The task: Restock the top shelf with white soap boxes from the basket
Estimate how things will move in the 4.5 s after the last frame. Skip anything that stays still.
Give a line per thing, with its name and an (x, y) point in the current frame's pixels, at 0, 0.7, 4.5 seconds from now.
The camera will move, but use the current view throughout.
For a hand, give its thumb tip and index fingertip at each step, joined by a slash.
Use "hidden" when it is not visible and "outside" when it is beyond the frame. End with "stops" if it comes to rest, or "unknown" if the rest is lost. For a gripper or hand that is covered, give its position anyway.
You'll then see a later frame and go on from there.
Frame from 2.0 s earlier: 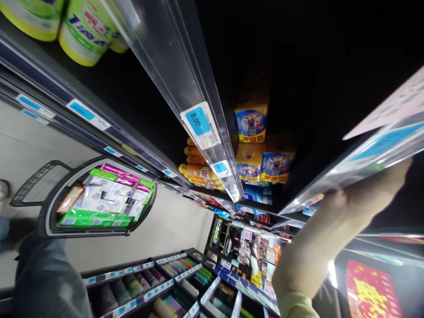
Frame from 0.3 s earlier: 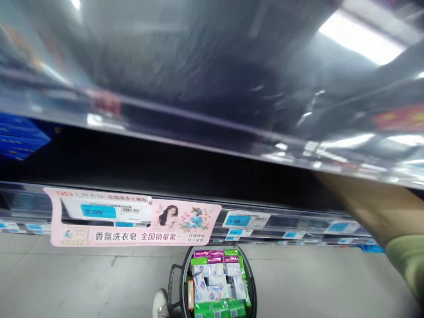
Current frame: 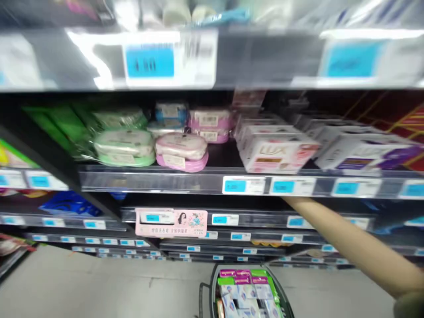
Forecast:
green soap multipack: hidden outside (159, 204)
right hand: (253, 170)/(251, 169) outside (183, 240)/(182, 228)

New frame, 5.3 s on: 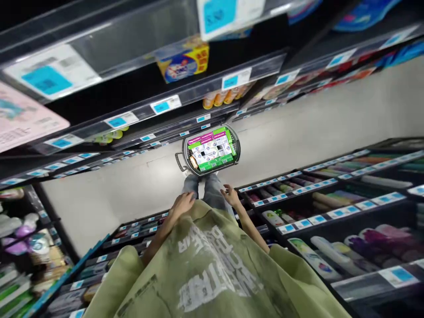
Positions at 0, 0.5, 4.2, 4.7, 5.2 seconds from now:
right hand: (222, 191)/(222, 187) (236, 172)/(238, 168) unknown

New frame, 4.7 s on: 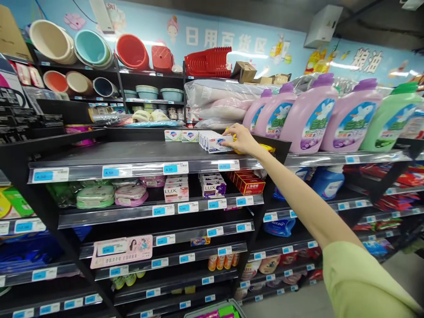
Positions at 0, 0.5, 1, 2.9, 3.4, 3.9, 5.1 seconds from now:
white soap box: (221, 143) (215, 150) (215, 150) hidden hidden hidden hidden
white soap box: hidden outside (192, 280) (223, 148) (224, 148) (224, 148) hidden
right hand: (221, 144)/(222, 137) (217, 153)/(214, 153) (213, 298)/(194, 261) (232, 148)/(229, 141) (232, 147)/(229, 141) (236, 144)/(233, 138) unknown

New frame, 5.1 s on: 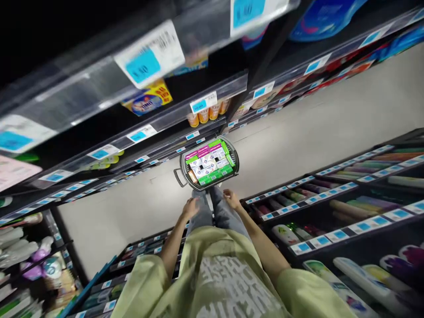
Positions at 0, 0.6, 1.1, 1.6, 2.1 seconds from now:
orange soap bar: (193, 177) (193, 177) (194, 176) (194, 175) (198, 184)
left hand: (198, 207)/(198, 201) (199, 184)/(193, 171) (198, 182)/(193, 169) (198, 180)/(194, 169) (202, 188)/(197, 176)

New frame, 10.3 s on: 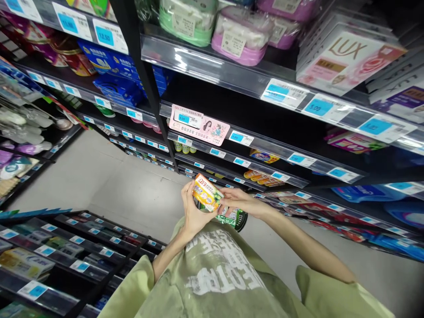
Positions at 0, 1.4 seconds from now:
orange soap bar: (207, 193) (217, 187)
left hand: (216, 205)/(194, 181) (215, 200)/(204, 188)
right hand: (219, 201)/(213, 199) (231, 183)/(222, 181)

